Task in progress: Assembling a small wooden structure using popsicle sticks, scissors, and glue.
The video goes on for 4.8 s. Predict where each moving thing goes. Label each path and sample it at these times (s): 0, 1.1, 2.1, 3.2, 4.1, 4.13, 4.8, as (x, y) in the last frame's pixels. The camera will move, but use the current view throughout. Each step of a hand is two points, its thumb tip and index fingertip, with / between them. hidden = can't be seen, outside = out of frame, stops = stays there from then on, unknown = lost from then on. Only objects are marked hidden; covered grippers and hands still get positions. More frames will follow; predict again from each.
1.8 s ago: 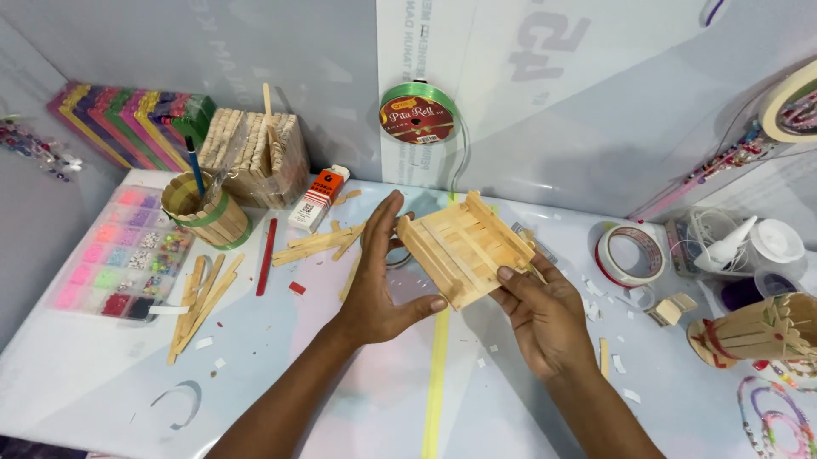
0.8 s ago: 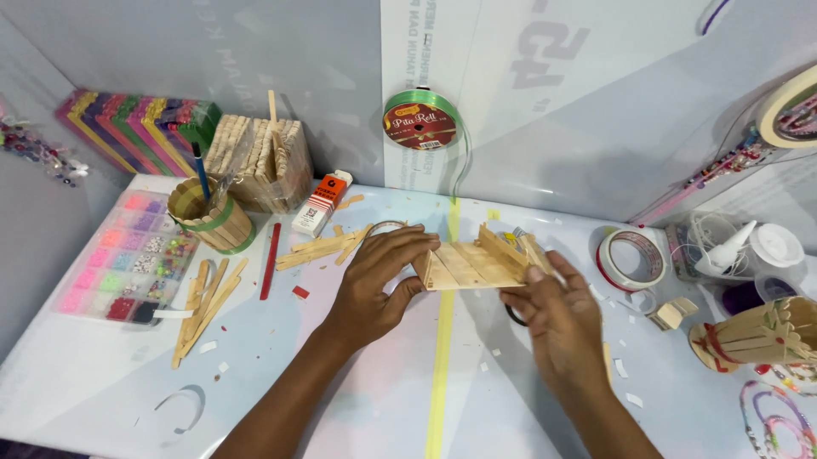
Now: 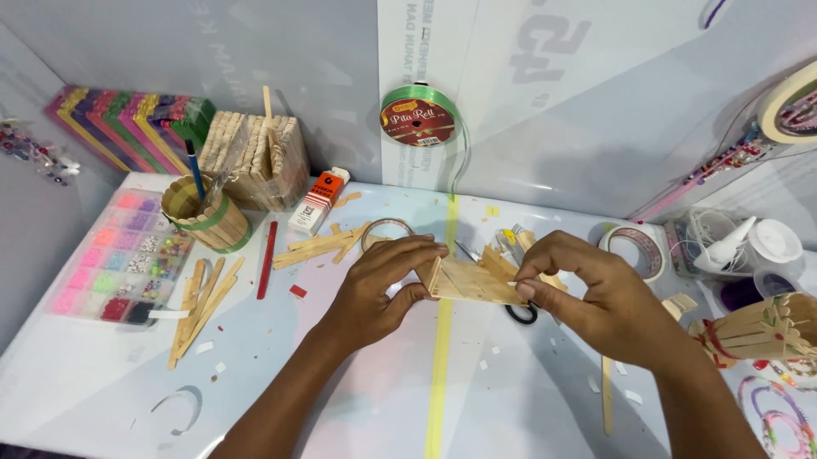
popsicle stick tray with side walls: (475, 278) (441, 280) (455, 279) (454, 275) (438, 282) stops
left hand: (429, 285)/(441, 254) (436, 296)/(447, 260) (420, 283)/(431, 244) (414, 274)/(426, 239) (407, 264)/(421, 222) (407, 264)/(419, 221) (454, 281)/(455, 278)
right hand: (523, 289)/(521, 288) (461, 294)/(458, 297) (509, 287)/(500, 274) (508, 303)/(504, 302) (480, 313)/(468, 282) stops

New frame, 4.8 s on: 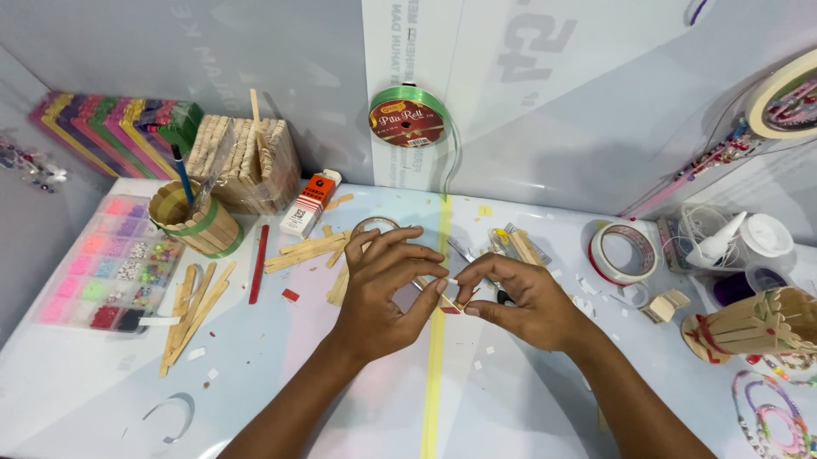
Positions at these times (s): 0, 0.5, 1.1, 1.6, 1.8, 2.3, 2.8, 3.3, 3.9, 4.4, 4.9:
left hand: (444, 282)/(445, 279) (446, 281)/(447, 281) (448, 278)/(449, 276) (450, 277)/(451, 275) (450, 276)/(451, 275) (452, 276)/(453, 275) (455, 283)/(458, 269) (462, 309)/(454, 306) (459, 296)/(459, 306) stops
right hand: (468, 310)/(457, 283) (464, 311)/(455, 280) (469, 310)/(457, 271) (467, 278)/(463, 269) (467, 274)/(461, 268) (464, 276)/(462, 270) (475, 271)/(476, 271) (489, 304)/(487, 310) (483, 309)/(481, 313) stops

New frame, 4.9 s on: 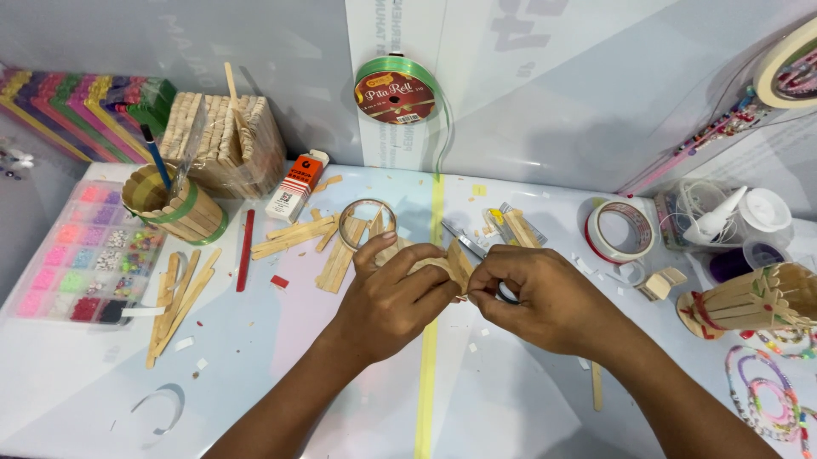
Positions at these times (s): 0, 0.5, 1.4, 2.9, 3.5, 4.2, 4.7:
left hand: (451, 278)/(453, 291) (450, 279)/(452, 291) (451, 276)/(453, 286) (453, 281)/(454, 293) (448, 276)/(451, 290) (446, 265)/(445, 286) (436, 263)/(445, 286)

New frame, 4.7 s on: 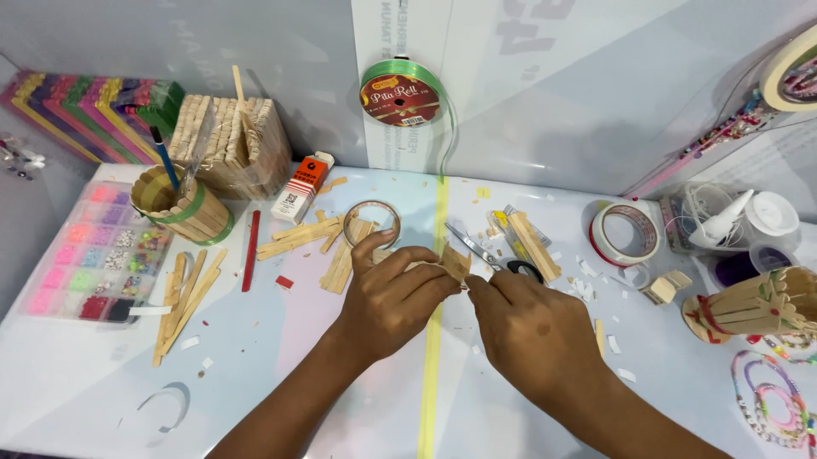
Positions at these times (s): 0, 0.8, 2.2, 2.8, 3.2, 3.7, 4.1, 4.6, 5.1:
popsicle stick tray with side walls: (434, 261) (433, 261) (433, 260) (427, 257) (421, 254) (431, 252) (428, 251) (425, 247) (423, 246)
left hand: (441, 265)/(450, 288) (441, 262)/(452, 287) (456, 279)/(456, 290) (451, 280)/(453, 292) (448, 280)/(452, 291) (456, 288)/(458, 300) (465, 296)/(461, 305) (465, 297)/(458, 307) (461, 294)/(452, 306)
right hand: (489, 287)/(479, 290) (482, 295)/(467, 273) (478, 289)/(483, 268) (476, 289)/(483, 276) (499, 261)/(499, 231) (476, 293)/(504, 223) (469, 310)/(462, 299) (470, 309)/(470, 309) (463, 304)/(468, 308)

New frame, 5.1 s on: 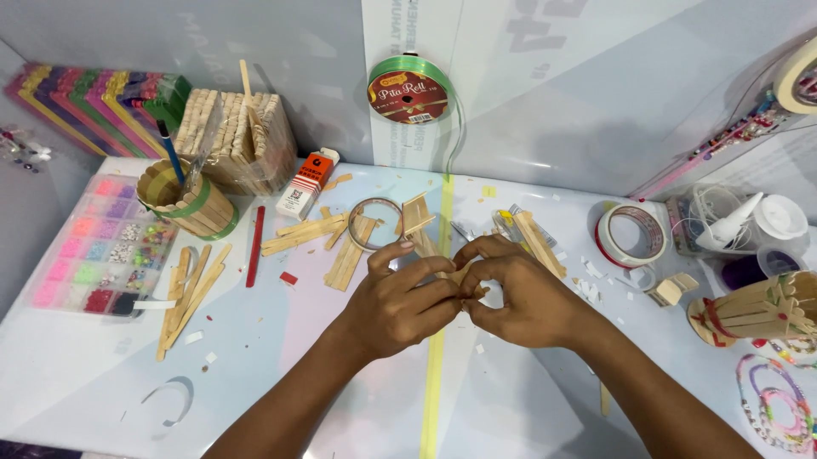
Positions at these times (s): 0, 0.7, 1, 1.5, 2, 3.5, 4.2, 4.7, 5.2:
popsicle stick tray with side walls: (429, 245) (434, 274) (427, 298) (438, 308) stops
thin roll of white double-sided tape: (375, 224) (375, 224) (375, 224) (382, 222) (473, 250) (465, 311) (456, 281) (448, 281) (438, 271)
black-handled scissors: (471, 240) (471, 240) (471, 240) (471, 240) (471, 240) (471, 240) (504, 264) (503, 260) (525, 265)
left hand: (466, 294)/(457, 305) (465, 346)/(442, 305) (380, 224)/(380, 227) (377, 250)/(384, 244) (447, 280)/(459, 277) (481, 347)/(485, 277) (465, 322)/(459, 251) (458, 317)/(453, 246) (452, 305)/(445, 234)
right hand: (468, 304)/(472, 307) (460, 329)/(459, 325) (463, 354)/(461, 347) (496, 284)/(494, 272) (479, 305)/(480, 271) (481, 310)/(471, 314) (529, 290)/(525, 264) (516, 287)/(515, 260) (518, 303)/(505, 269)

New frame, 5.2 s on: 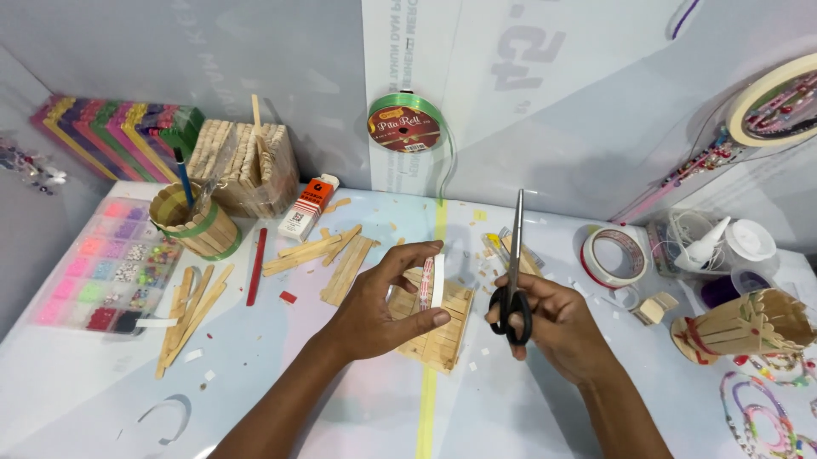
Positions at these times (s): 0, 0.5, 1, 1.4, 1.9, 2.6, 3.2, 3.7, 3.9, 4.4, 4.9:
thin roll of white double-sided tape: (431, 283) (436, 294) (441, 303) (441, 308) (442, 311) (442, 314) (441, 313) (440, 308) (436, 305) (401, 235) (415, 222)
black-handled scissors: (513, 280) (533, 312) (530, 315) (529, 316) (530, 317) (531, 317) (529, 316) (525, 311) (525, 295) (527, 270) (527, 276)
left hand: (445, 316)/(439, 250) (444, 329)/(444, 260) (448, 341)/(449, 274) (448, 346)/(451, 277) (450, 350)/(454, 285) (450, 353)/(459, 284) (451, 351)/(458, 286) (450, 347)/(455, 272) (443, 346)/(443, 248) (417, 259)/(414, 198) (437, 235)/(424, 188)
right hand: (507, 317)/(496, 285) (566, 338)/(536, 305) (563, 340)/(526, 311) (563, 339)/(525, 311) (565, 338)/(526, 316) (568, 340)/(528, 314) (566, 337)/(526, 314) (562, 336)/(524, 309) (560, 322)/(528, 286) (568, 294)/(546, 267) (563, 298)/(543, 271)

